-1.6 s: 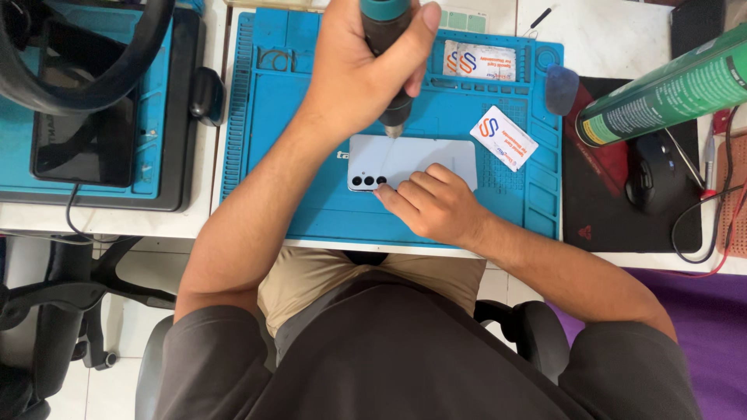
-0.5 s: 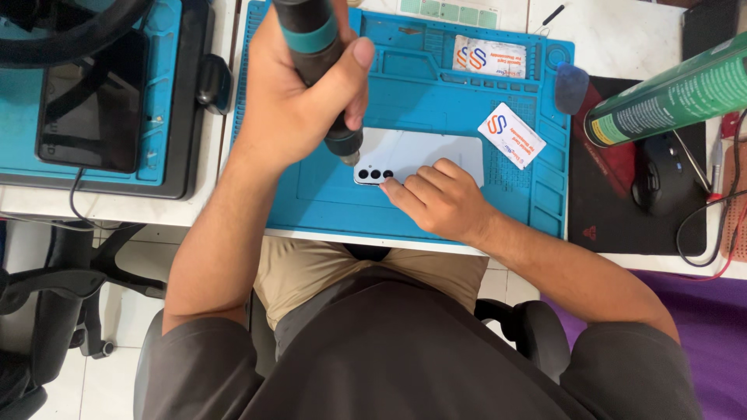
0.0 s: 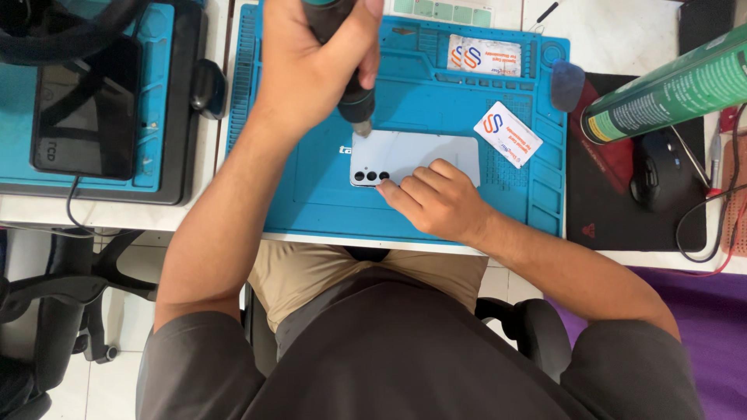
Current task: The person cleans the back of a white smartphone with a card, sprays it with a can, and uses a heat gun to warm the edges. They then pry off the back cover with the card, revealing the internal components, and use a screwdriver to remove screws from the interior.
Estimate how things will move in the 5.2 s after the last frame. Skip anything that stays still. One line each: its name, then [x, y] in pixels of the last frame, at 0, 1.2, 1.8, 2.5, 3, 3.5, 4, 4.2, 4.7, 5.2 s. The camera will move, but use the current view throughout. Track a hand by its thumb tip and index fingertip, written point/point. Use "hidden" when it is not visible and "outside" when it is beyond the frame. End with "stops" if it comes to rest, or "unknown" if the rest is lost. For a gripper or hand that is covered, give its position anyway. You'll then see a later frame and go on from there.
black and teal heat gun: [335, 37] [342, 36] [381, 65] [334, 32] [389, 54] [316, 33] [400, 44] [384, 49] [309, 61] [311, 38]
left hand: outside/[371, 30] [388, 2]/[381, 23] [429, 57]/[404, 50] outside/[374, 22] [439, 50]/[410, 46] [367, 20]/[342, 11] [448, 37]/[423, 24] [434, 38]/[408, 25] [361, 54]/[336, 42] [357, 15]/[335, 22]

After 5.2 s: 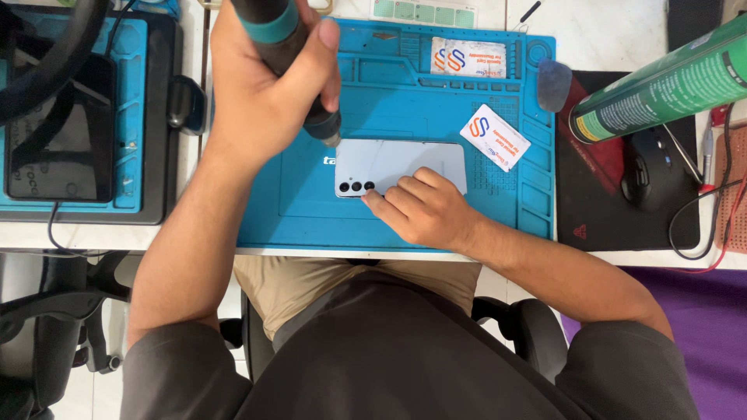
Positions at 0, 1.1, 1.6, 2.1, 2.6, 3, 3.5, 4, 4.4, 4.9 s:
black and teal heat gun: [286, 52] [293, 82] [295, 46] [295, 73] [359, 56] [356, 57] [249, 49] [351, 54] [265, 47] [363, 51]
left hand: [333, 27]/[310, 36] [350, 72]/[322, 71] [347, 19]/[328, 29] [351, 55]/[324, 64] [412, 37]/[381, 47] [405, 41]/[377, 43] [292, 7]/[273, 21] [399, 27]/[373, 38] [312, 13]/[295, 17] [410, 24]/[386, 44]

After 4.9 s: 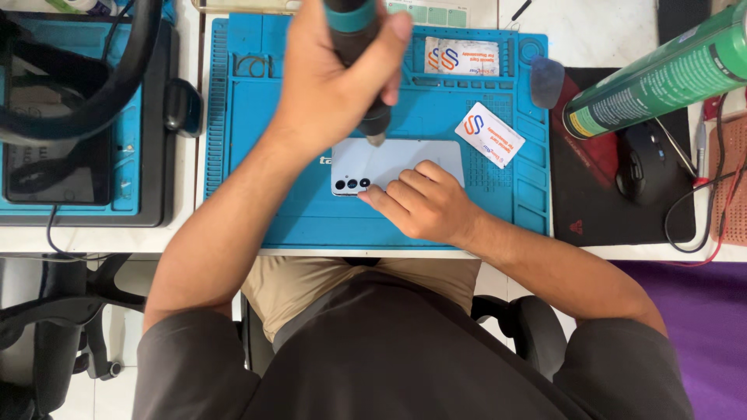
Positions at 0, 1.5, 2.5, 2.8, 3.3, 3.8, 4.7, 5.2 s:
black and teal heat gun: [357, 50] [361, 41] [353, 42] [314, 42] [298, 41] [357, 42] [305, 41] [315, 43]
left hand: [402, 22]/[380, 43] [409, 6]/[398, 34] [400, 3]/[391, 40] [355, 1]/[353, 32] outside/[340, 24] outside/[394, 37] outside/[343, 21] [357, 0]/[354, 33]

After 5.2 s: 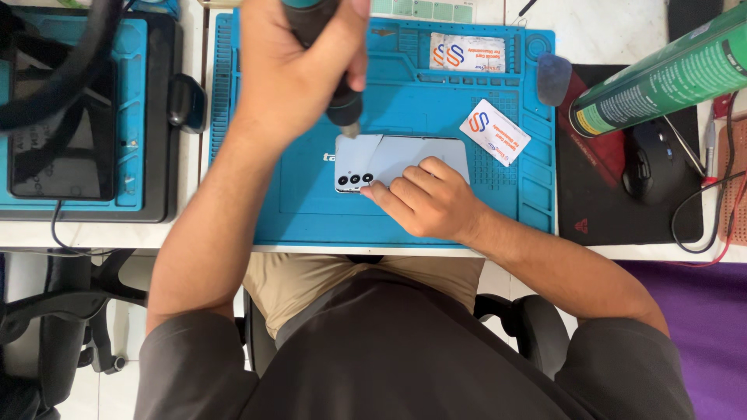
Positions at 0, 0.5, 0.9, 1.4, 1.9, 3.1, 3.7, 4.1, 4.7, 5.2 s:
black and teal heat gun: [320, 37] [294, 36] [357, 38] [294, 38] [343, 37] [278, 42] [244, 45] [306, 45] [291, 55] [306, 44]
left hand: outside/[360, 28] outside/[332, 29] outside/[399, 23] outside/[332, 33] outside/[384, 24] outside/[315, 30] outside/[283, 26] outside/[339, 27] [328, 13]/[326, 35] [337, 2]/[339, 41]

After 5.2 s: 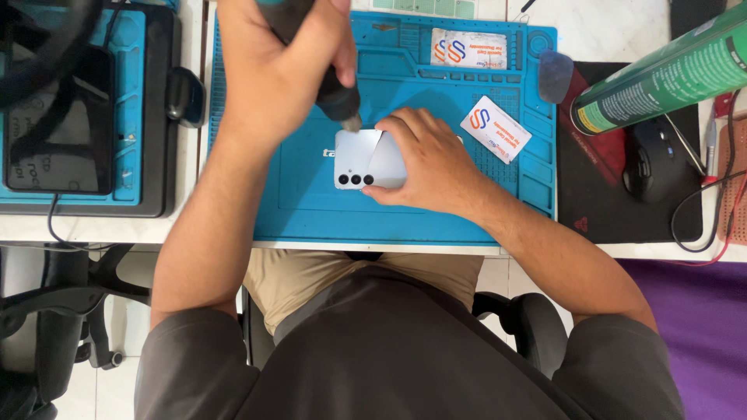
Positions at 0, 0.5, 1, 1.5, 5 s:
black and teal heat gun: [306, 37] [267, 35] [303, 57] [303, 41] hidden
left hand: outside/[340, 35] outside/[309, 32] [350, 28]/[331, 34] [342, 6]/[344, 28] unknown

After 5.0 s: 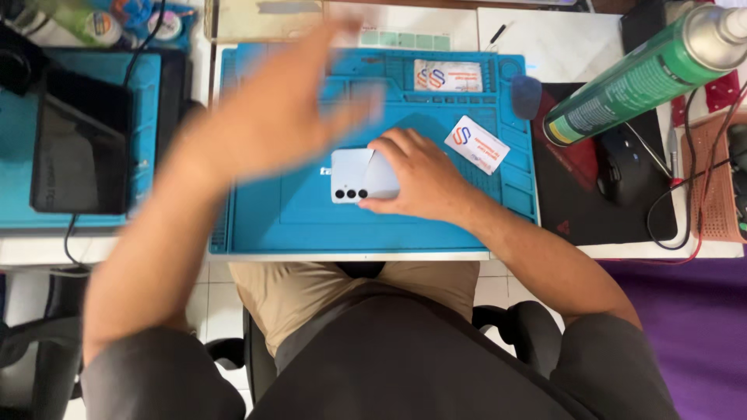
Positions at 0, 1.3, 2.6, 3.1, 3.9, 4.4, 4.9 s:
white smartphone: [392, 176] [393, 176] [369, 182] [362, 188] [371, 203] [378, 208] [381, 205]
white plastic card with orange and blue logo: [477, 145] [477, 145] [477, 145] [477, 145] [451, 176] [437, 182] [425, 177]
right hand: [367, 207]/[372, 148] [412, 217]/[421, 148] [411, 228]/[391, 219] [403, 239]/[404, 219] [449, 190]/[436, 145] [431, 200]/[414, 150] [419, 180]/[415, 133]

